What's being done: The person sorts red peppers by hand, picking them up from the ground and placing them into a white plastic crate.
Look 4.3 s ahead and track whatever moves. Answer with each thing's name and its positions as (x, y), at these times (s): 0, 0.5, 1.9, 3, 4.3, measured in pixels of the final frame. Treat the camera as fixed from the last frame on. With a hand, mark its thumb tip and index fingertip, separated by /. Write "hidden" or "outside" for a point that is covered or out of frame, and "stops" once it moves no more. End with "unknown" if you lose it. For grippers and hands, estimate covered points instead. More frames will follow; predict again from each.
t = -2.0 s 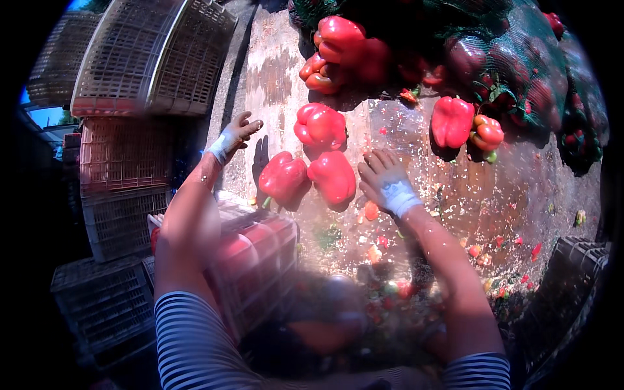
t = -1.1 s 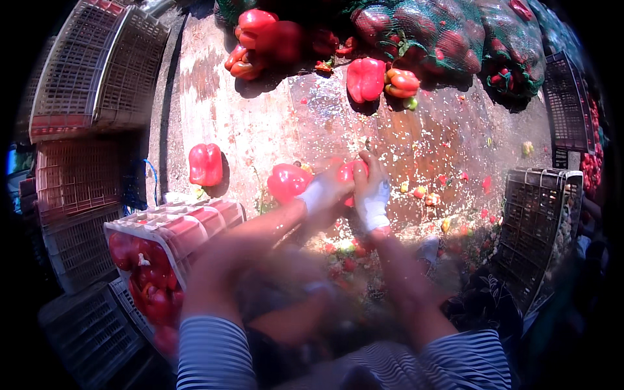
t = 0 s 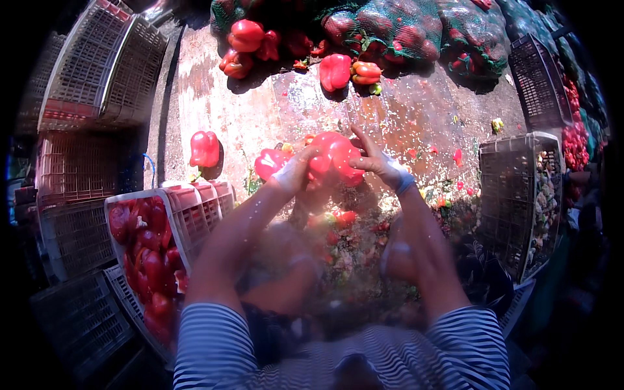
large red bell pepper: (333, 160) (351, 202) (351, 238) (407, 274) (151, 254)
left hand: (325, 147)/(329, 161) (323, 225)/(335, 205) (185, 205)/(170, 203) (389, 306)/(375, 283) (334, 257)/(342, 249)
right hand: (348, 163)/(353, 127) (367, 221)/(346, 185) (341, 219)/(335, 193) (385, 298)/(405, 231) (162, 267)/(134, 246)

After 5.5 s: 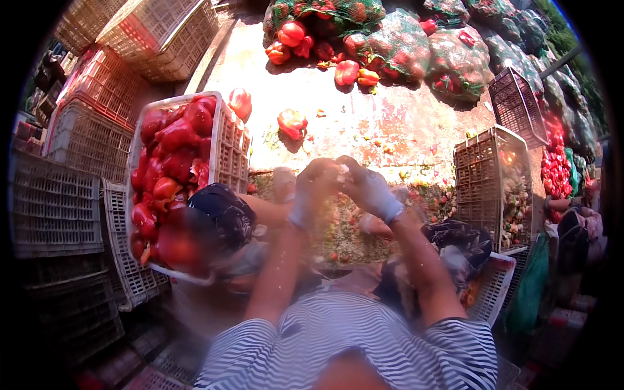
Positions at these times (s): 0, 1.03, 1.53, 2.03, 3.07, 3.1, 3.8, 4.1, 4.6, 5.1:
red-orange bell pepper: (291, 33) (291, 33) (291, 33) (291, 33) (294, 36) (295, 36) (303, 70) (307, 90) stops
glossy red bell pepper: (303, 47) (303, 47) (303, 47) (303, 47) (303, 47) (303, 47) (312, 77) (313, 85) (393, 128) (387, 135)
pale pepper core: (342, 174) (377, 159) (397, 152) hidden hidden hidden hidden hidden hidden hidden
left hand: (334, 166)/(337, 163) (333, 169)/(341, 164) (316, 158)/(319, 151) (159, 162)/(152, 137) (296, 36)/(285, 25) (297, 38)/(286, 26) (320, 95)/(339, 83) (321, 81)/(317, 72) (398, 125)/(384, 107) (388, 128)/(385, 129)
right hand: (339, 184)/(344, 160) (347, 167)/(344, 169) (382, 154)/(397, 137) (519, 176)/(529, 169) (393, 180)/(394, 170) (392, 181)/(393, 170) (380, 177)/(381, 168) (380, 176)/(381, 165) (409, 121)/(397, 118) (385, 140)/(400, 124)

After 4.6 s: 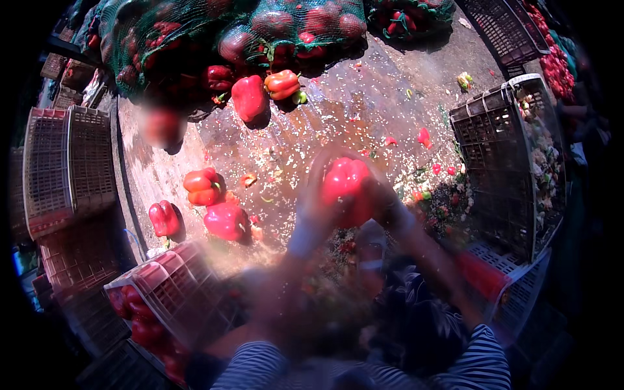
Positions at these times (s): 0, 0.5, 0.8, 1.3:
glossy red bell pepper: (347, 190) (342, 205) (347, 211) (357, 204)
left hand: (353, 193)/(319, 153) (338, 200)/(337, 183) (341, 205)/(337, 181) (362, 213)/(341, 177)
right hand: (368, 183)/(349, 152) (341, 223)/(356, 174) (349, 226)/(346, 189) (355, 196)/(363, 162)

